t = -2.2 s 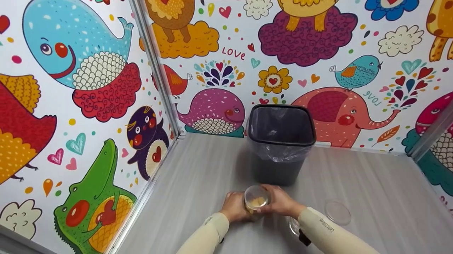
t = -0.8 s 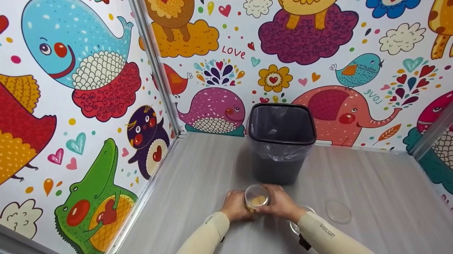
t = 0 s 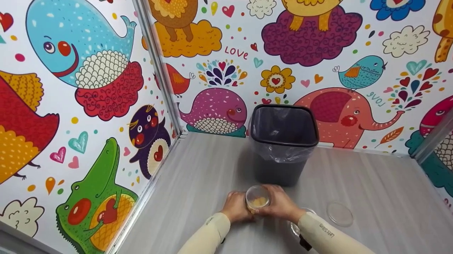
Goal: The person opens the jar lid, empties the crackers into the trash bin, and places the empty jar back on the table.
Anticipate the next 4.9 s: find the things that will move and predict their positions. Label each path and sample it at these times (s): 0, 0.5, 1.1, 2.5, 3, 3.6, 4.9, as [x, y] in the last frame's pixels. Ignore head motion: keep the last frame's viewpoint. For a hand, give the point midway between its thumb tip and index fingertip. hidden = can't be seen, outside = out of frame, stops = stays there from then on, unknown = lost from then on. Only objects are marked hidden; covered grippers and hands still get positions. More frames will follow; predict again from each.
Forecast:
clear round jar lid: [258, 196] [259, 196] [259, 194] [299, 190] [302, 189] [302, 196] [303, 197]
right hand: [258, 202] [258, 202] [259, 200] [298, 193] [303, 193] [304, 200] [306, 203]

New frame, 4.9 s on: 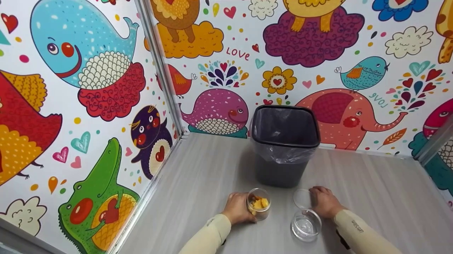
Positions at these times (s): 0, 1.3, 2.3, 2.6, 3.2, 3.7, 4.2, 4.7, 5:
clear plastic jar: [258, 204] [258, 204] [259, 204] [259, 203] [258, 200] [247, 187] [227, 141] [249, 118] [257, 119]
yellow crackers: [259, 204] [259, 204] [259, 204] [260, 203] [259, 200] [248, 187] [228, 140] [249, 119] [257, 121]
left hand: [255, 213] [255, 214] [255, 214] [256, 213] [258, 209] [248, 195] [227, 148] [244, 121] [250, 118]
right hand: [307, 205] [312, 144] [306, 139] stops

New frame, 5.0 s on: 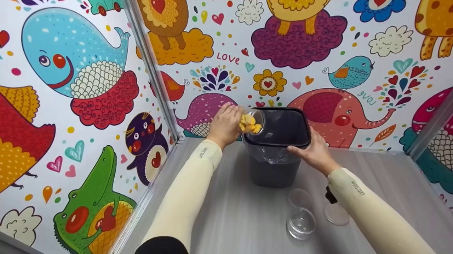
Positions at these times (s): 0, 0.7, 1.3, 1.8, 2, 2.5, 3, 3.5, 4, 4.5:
clear plastic jar: [248, 121] [257, 121] [261, 122] [262, 122] [264, 122] [266, 122] [266, 122] [262, 111] [227, 136] [232, 188]
yellow crackers: [248, 123] [258, 125] [260, 127] [260, 129] [261, 129] [268, 134] hidden hidden hidden hidden
left hand: [241, 121] [250, 115] [258, 113] [259, 113] [262, 113] [266, 115] [268, 113] [251, 112] [228, 143] [235, 195]

